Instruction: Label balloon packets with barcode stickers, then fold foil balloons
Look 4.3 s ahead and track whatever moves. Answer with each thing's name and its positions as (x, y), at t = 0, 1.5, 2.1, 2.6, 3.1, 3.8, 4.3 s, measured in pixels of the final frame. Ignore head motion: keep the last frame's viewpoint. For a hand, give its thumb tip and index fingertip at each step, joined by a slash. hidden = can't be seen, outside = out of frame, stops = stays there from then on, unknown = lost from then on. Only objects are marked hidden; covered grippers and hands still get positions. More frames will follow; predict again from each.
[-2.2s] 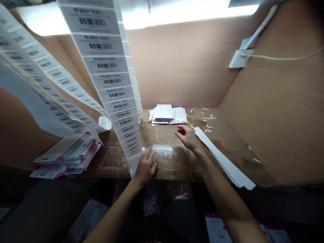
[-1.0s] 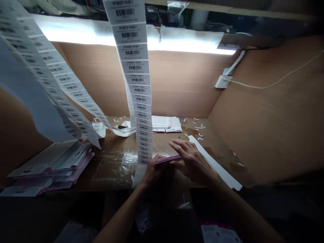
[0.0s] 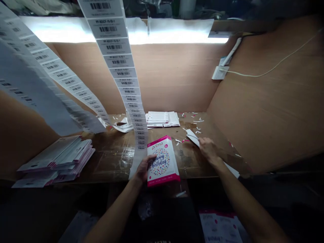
stack of pink birthday balloon packets: (163, 161) (155, 168) (153, 172) (146, 175) (102, 161) (133, 146) (131, 145)
white paper band strip: (195, 139) (159, 162) (155, 168) (149, 171) (105, 158) (137, 142) (135, 140)
long strip of barcode stickers: (123, 74) (123, 74) (123, 74) (123, 74) (123, 74) (101, 103) (88, 108)
left hand: (158, 157)/(161, 155) (149, 165)/(156, 163) (142, 165)/(149, 163) (142, 168)/(146, 166) (108, 163)/(105, 159) (137, 144)/(136, 138) (134, 143)/(133, 138)
right hand: (200, 141)/(200, 144) (165, 160)/(167, 157) (161, 165)/(164, 159) (155, 167)/(159, 160) (147, 159)/(151, 152) (150, 175)/(150, 171) (152, 176)/(149, 176)

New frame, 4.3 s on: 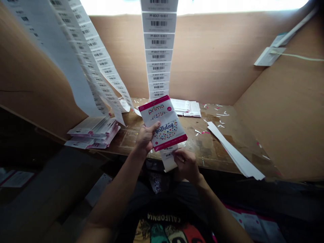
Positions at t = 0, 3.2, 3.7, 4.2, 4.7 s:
stack of pink birthday balloon packets: hidden (179, 97) (184, 126) (184, 138) (182, 145)
long strip of barcode stickers: (158, 68) (155, 77) stops
left hand: (162, 123)/(159, 119) (172, 142)/(173, 138) (178, 131)/(179, 130) (179, 143)/(177, 138) (180, 144)/(178, 140)
right hand: (174, 155)/(171, 155) (185, 98)/(185, 98) (208, 129)/(207, 121) (219, 187)/(205, 174) (218, 139)/(216, 142)

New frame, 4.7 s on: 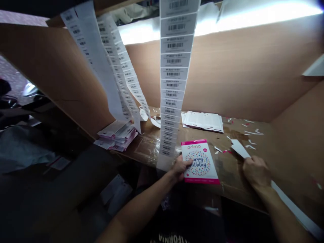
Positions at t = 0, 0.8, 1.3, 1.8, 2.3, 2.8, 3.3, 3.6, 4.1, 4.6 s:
stack of pink birthday balloon packets: (199, 162) (201, 167) (202, 165) (204, 168) (205, 172) (202, 174) (168, 131) (172, 132) (173, 131) (175, 147)
white paper band strip: (241, 150) (251, 197) (207, 163) (208, 165) (204, 170) (201, 172) (169, 135) (174, 134) (173, 132) (172, 148)
barcode sticker: hidden hidden hidden hidden hidden hidden (168, 157) (175, 162) (179, 160) (182, 148)
left hand: (197, 161)/(194, 155) (201, 162)/(195, 154) (201, 160)/(196, 152) (196, 165)/(205, 163) (196, 161)/(199, 167) (199, 169)/(199, 170) (164, 134)/(163, 132) (171, 133)/(170, 129) (171, 132)/(170, 128) (172, 147)/(170, 143)
right hand: (249, 163)/(246, 166) (214, 162)/(222, 169) (212, 160)/(212, 159) (216, 163)/(212, 160) (213, 168)/(213, 166) (210, 171)/(209, 166) (168, 160)/(175, 155) (177, 168)/(178, 160) (186, 174)/(183, 172) (183, 148)/(188, 148)

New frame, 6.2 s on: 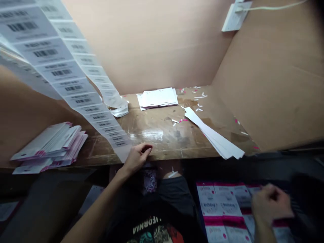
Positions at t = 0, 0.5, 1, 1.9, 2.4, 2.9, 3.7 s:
stack of pink birthday balloon packets: (166, 97) (158, 96) (160, 88) (166, 125) (161, 138) (161, 123) (150, 141)
left hand: (152, 149)/(154, 149) (143, 142)/(146, 142) (143, 142)/(146, 143) (152, 139)/(153, 132) (160, 139)/(158, 132) (160, 130)/(160, 126) (151, 139)/(151, 133)
right hand: (266, 180)/(262, 180) (162, 94)/(168, 99) (164, 94)/(167, 94) (190, 116)/(190, 107) (168, 127)/(162, 122) unknown

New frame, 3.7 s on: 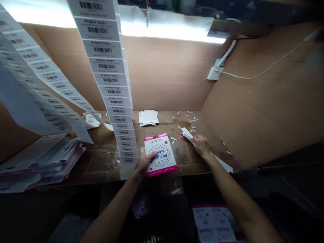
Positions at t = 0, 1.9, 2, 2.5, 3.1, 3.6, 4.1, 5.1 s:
stack of pink birthday balloon packets: (160, 155) (177, 166) (174, 168) (170, 168) (170, 167) (167, 170) (147, 182) (126, 142)
white paper band strip: (189, 135) (156, 164) (159, 166) (172, 167) (170, 168) (167, 171) (151, 182) (128, 140)
long strip of barcode stickers: (114, 91) (114, 91) (114, 91) (114, 91) (114, 91) (114, 91) (114, 91) (118, 84)
left hand: (159, 153)/(157, 148) (169, 169)/(170, 175) (169, 169)/(171, 173) (157, 163)/(161, 164) (162, 163)/(163, 164) (159, 168)/(162, 168) (146, 182)/(149, 176) (125, 142)/(126, 137)
right hand: (194, 138)/(194, 141) (178, 164)/(176, 166) (178, 163)/(177, 165) (177, 163)/(177, 162) (175, 163)/(176, 161) (172, 167)/(174, 163) (155, 177)/(158, 169) (141, 174)/(143, 169)

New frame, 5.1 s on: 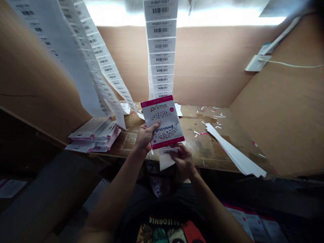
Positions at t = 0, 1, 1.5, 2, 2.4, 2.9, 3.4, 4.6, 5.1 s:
stack of pink birthday balloon packets: (163, 122) (164, 142) (244, 196) outside hidden hidden hidden hidden hidden
stack of pink birthday balloon packets: (178, 110) (178, 110) (178, 110) (178, 110) (178, 110) (178, 110) (177, 109) (177, 137) (178, 136)
white paper band strip: (163, 122) (161, 143) (243, 197) hidden hidden hidden hidden hidden hidden
long strip of barcode stickers: (161, 70) (145, 72) stops
barcode sticker: (170, 151) (167, 141) (247, 199) hidden hidden hidden hidden hidden hidden
left hand: (162, 122)/(160, 120) (164, 142)/(163, 141) (217, 177)/(213, 164) (202, 160)/(198, 158) (167, 141)/(165, 135) (163, 141)/(162, 137) (160, 133)/(161, 136) (182, 137)/(177, 134) (180, 135)/(176, 134)
right hand: (170, 153)/(172, 150) (168, 141)/(177, 132) (259, 206)/(254, 199) outside (226, 146)/(224, 147) unknown

